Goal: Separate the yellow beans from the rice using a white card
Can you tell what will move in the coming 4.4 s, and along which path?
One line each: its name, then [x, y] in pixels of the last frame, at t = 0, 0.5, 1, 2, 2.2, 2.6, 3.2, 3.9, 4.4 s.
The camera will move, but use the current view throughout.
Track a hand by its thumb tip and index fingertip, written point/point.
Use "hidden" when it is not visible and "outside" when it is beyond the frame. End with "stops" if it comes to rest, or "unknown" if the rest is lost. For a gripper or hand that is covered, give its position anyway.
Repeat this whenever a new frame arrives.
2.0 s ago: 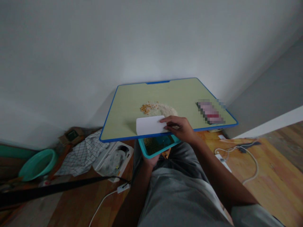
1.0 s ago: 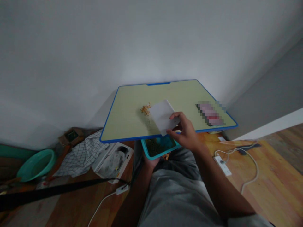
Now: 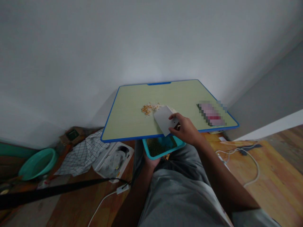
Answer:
white card: [166, 120] [169, 114] [175, 121] [177, 106] [174, 111] [170, 115] [167, 120] [171, 118] [176, 114]
pile of white rice: [165, 111] [165, 111] [165, 111] [165, 111] [165, 117] [167, 118] [165, 114] [164, 111] [168, 117]
right hand: [170, 129]/[169, 120] [176, 124]/[178, 117] [186, 122]/[183, 115] [178, 115]/[181, 101] [176, 117]/[175, 107] [173, 122]/[170, 111] [170, 125]/[167, 115] [175, 121]/[171, 114] [180, 115]/[179, 109]

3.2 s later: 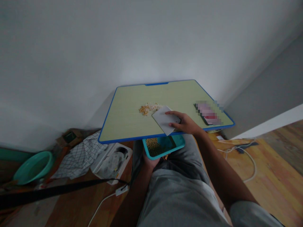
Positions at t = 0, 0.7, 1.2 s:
white card: [165, 120] [170, 118] [174, 114]
right hand: [168, 125]/[165, 115] [173, 121]/[169, 114] [178, 115]/[177, 109]

